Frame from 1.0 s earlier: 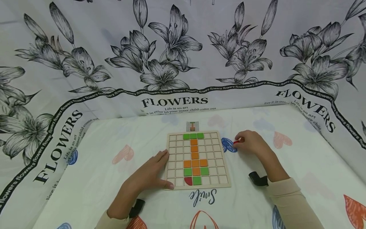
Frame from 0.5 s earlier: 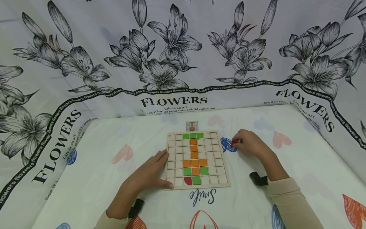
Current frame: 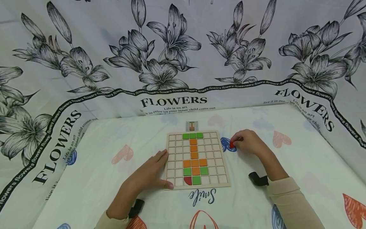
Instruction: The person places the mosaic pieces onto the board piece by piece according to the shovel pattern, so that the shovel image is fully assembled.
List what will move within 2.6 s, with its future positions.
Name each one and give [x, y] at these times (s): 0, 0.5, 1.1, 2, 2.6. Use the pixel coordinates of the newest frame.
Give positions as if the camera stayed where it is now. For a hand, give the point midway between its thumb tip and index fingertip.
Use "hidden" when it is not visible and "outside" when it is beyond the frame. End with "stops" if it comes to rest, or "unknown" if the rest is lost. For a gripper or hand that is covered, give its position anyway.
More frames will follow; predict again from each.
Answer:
red quarter-circle mosaic piece: [232, 145] [227, 150] [216, 160] [206, 172] [205, 178]
right hand: [230, 144] [226, 148] [213, 158] [203, 170] [201, 176]

